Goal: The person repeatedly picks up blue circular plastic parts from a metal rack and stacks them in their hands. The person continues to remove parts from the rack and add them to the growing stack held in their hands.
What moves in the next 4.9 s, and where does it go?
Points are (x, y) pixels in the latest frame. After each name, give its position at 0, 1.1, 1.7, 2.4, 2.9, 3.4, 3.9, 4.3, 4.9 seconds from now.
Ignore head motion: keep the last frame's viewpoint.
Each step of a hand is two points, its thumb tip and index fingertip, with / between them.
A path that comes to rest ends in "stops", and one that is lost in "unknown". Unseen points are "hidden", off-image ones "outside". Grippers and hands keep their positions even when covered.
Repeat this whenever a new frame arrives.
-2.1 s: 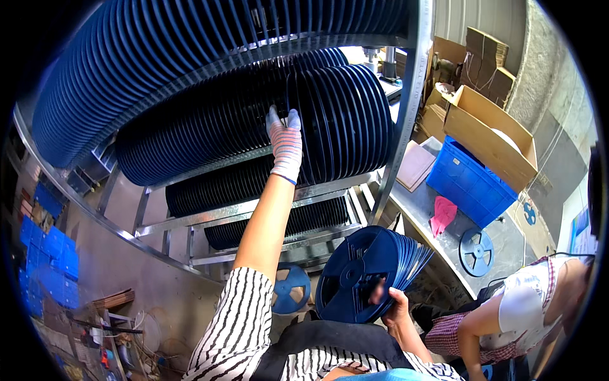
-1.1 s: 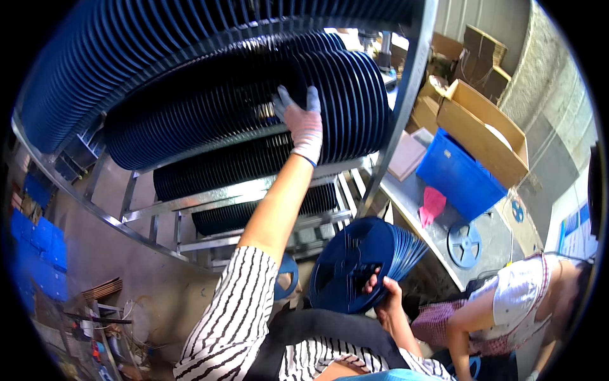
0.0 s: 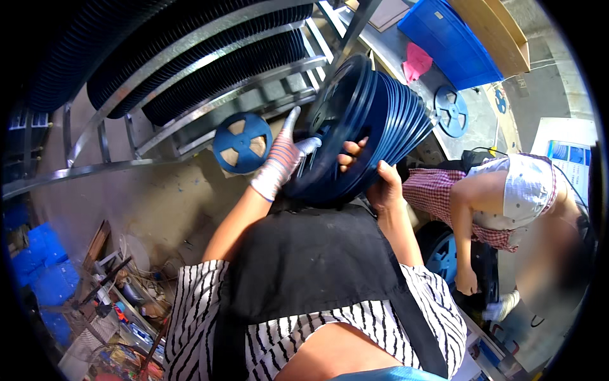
stack of blue plastic reel discs: (371, 138) (354, 139) (372, 131) (383, 126) (367, 130) (362, 114) (387, 111) (375, 123) (383, 132)
blue plastic reel: (328, 129) (172, 110) outside outside hidden hidden hidden hidden hidden
blue plastic reel: hidden hidden hidden hidden hidden hidden (343, 116) (247, 89) outside
left hand: (316, 141)/(302, 112) (170, 127)/(196, 99) outside outside (259, 110)/(248, 90) (295, 109)/(293, 93) (329, 116)/(327, 97) (241, 108)/(271, 98) outside
right hand: (383, 162)/(364, 140) (397, 150)/(383, 138) (404, 146)/(393, 134) (426, 157)/(408, 144) (440, 168)/(418, 158) (434, 141)/(412, 132) (402, 128)/(382, 118) (411, 132)/(397, 124) (415, 145)/(401, 137)

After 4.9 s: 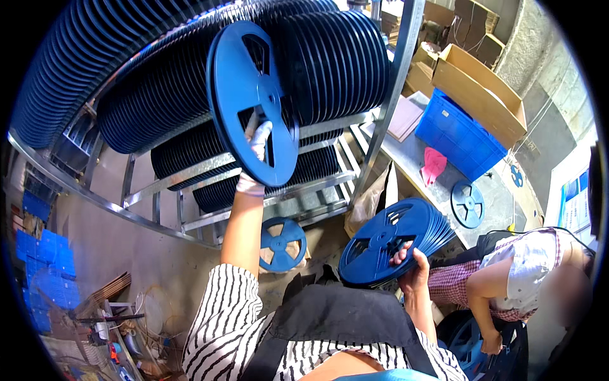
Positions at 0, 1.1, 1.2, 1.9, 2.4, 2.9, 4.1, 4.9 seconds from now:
blue plastic reel: (257, 103) (279, 77) (280, 78) (282, 76) (283, 75) hidden hidden hidden
blue plastic reel: hidden hidden hidden hidden hidden (279, 79) (302, 225) (260, 190)
left hand: (267, 126)/(267, 109) (271, 105)/(270, 98) (274, 105)/(271, 98) (282, 86)/(280, 79) (290, 64)/(282, 57) (296, 91)/(279, 78) (232, 215)/(242, 208) (275, 236)/(270, 212)
right hand: (418, 250)/(407, 245) (410, 245)/(401, 240) (406, 246)/(397, 241) (406, 252)/(398, 247) (404, 249)/(396, 245) (402, 251)/(395, 246) (373, 263)/(369, 246) (389, 257)/(386, 242)

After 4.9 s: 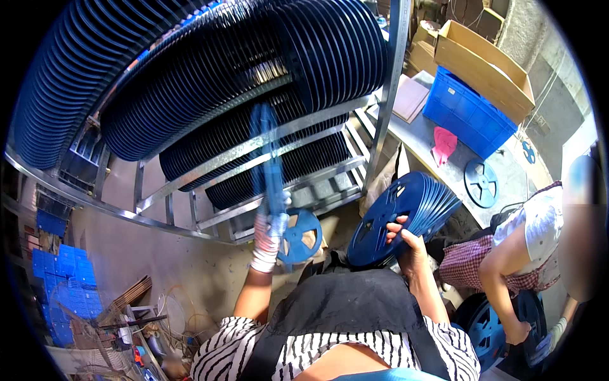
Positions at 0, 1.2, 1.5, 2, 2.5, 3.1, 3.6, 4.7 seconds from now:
stack of blue plastic reel discs: (400, 218) (415, 208) (413, 209) (400, 211) (374, 231) (368, 251) (371, 217) (409, 225)
blue plastic reel: (270, 171) (284, 67) (283, 65) (245, 113) (288, 258) (291, 233) stops
left hand: (286, 215)/(281, 191) (281, 82)/(285, 76) (280, 87)/(289, 72) (262, 119)/(270, 110) (286, 266)/(281, 260) (299, 268)/(286, 260) (285, 241)/(276, 231) (284, 208)/(321, 194)
right hand: (404, 231)/(401, 218) (422, 215)/(417, 205) (417, 216)/(413, 206) (413, 220)/(408, 209) (396, 235)/(390, 229) (388, 259)/(385, 255) (435, 235)/(418, 234) (430, 217)/(422, 215)

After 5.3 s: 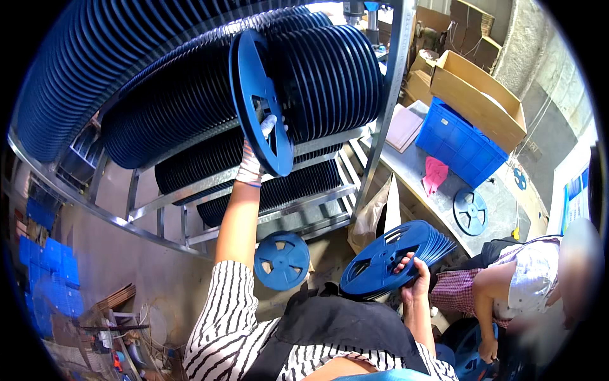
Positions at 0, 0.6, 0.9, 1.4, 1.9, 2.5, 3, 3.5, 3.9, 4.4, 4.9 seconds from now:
stack of blue plastic reel discs: (394, 259) (400, 247) (395, 247) (388, 246) (379, 236) (375, 246) (373, 255) (391, 250) (402, 248) (403, 249) (397, 246)
blue plastic reel: (263, 103) (277, 90) (282, 89) (254, 118) (294, 238) (310, 253) (208, 233) (251, 101) (278, 88) (281, 92) (284, 91)
left hand: (274, 117)/(273, 107) (272, 111)/(279, 97) (277, 112)/(288, 100) (264, 141)/(275, 127) (271, 248)/(312, 252) (314, 278)/(289, 246) (219, 249)/(247, 218) (263, 116)/(267, 105) (283, 94)/(289, 89) (286, 106)/(286, 93) (302, 203)/(296, 184)
right hand: (417, 258)/(410, 253) (413, 248)/(408, 243) (408, 247)/(403, 243) (402, 246)/(395, 238) (372, 260)/(361, 244) (352, 280)/(351, 260) (376, 262)/(373, 247) (396, 257)/(393, 243) (407, 254)/(406, 241) (408, 255)/(405, 242) (419, 239)/(411, 234)

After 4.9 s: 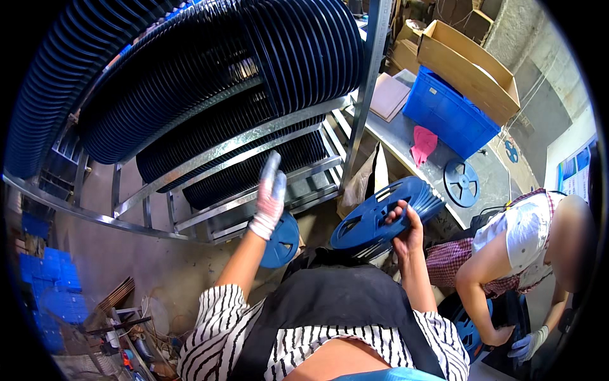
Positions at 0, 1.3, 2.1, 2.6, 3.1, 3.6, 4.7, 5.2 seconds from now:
stack of blue plastic reel discs: (386, 215) (327, 238) (352, 222) (336, 230) (344, 214) (354, 232) (361, 211) (345, 224)
blue plastic reel: hidden hidden hidden hidden (327, 214) (247, 207) (275, 190) (312, 217)
left hand: (284, 175)/(277, 156) (325, 260)/(332, 245) (308, 245)/(299, 228) (270, 228)/(257, 209) (331, 236)/(307, 204) (229, 226)/(267, 216) (284, 223)/(289, 218) (328, 253)/(332, 241)
right hand: (409, 207)/(400, 202) (354, 268)/(343, 232) (379, 234)/(375, 219) (395, 264)/(386, 242) (353, 263)/(353, 240) (401, 234)/(389, 240) (394, 240)/(387, 238) (321, 266)/(326, 254)

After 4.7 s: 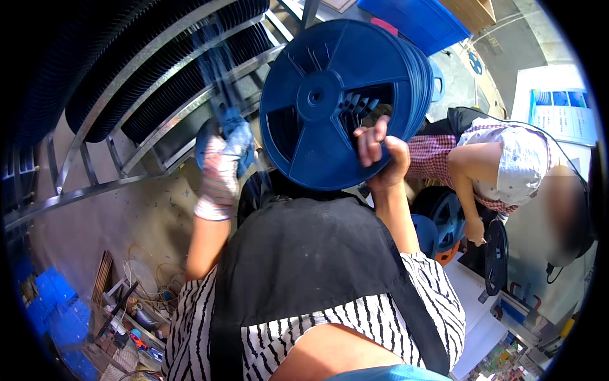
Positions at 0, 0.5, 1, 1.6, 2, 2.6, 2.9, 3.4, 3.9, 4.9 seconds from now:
stack of blue plastic reel discs: (343, 103) (325, 121) (352, 123) (368, 103) (371, 92) (356, 76) (363, 83) (367, 89) (374, 90) (351, 86)
blue plastic reel: (223, 90) (276, 116) (185, 134) (104, 72) outside outside outside outside outside hidden
blue plastic reel: hidden hidden hidden hidden hidden hidden hidden hidden outside (103, 81)
left hand: (241, 130)/(246, 122) (302, 159)/(304, 143) (170, 177)/(217, 130) (132, 82)/(146, 53) outside outside outside outside outside (31, 245)/(34, 208)
right hand: (391, 140)/(378, 136) (302, 178)/(302, 161) (380, 122)/(366, 124) (393, 102)/(380, 106) (391, 95)/(380, 98) (373, 80)/(361, 84) (378, 87)/(368, 92) (379, 94)/(371, 97) (387, 95)/(378, 97) (368, 86)/(360, 81)

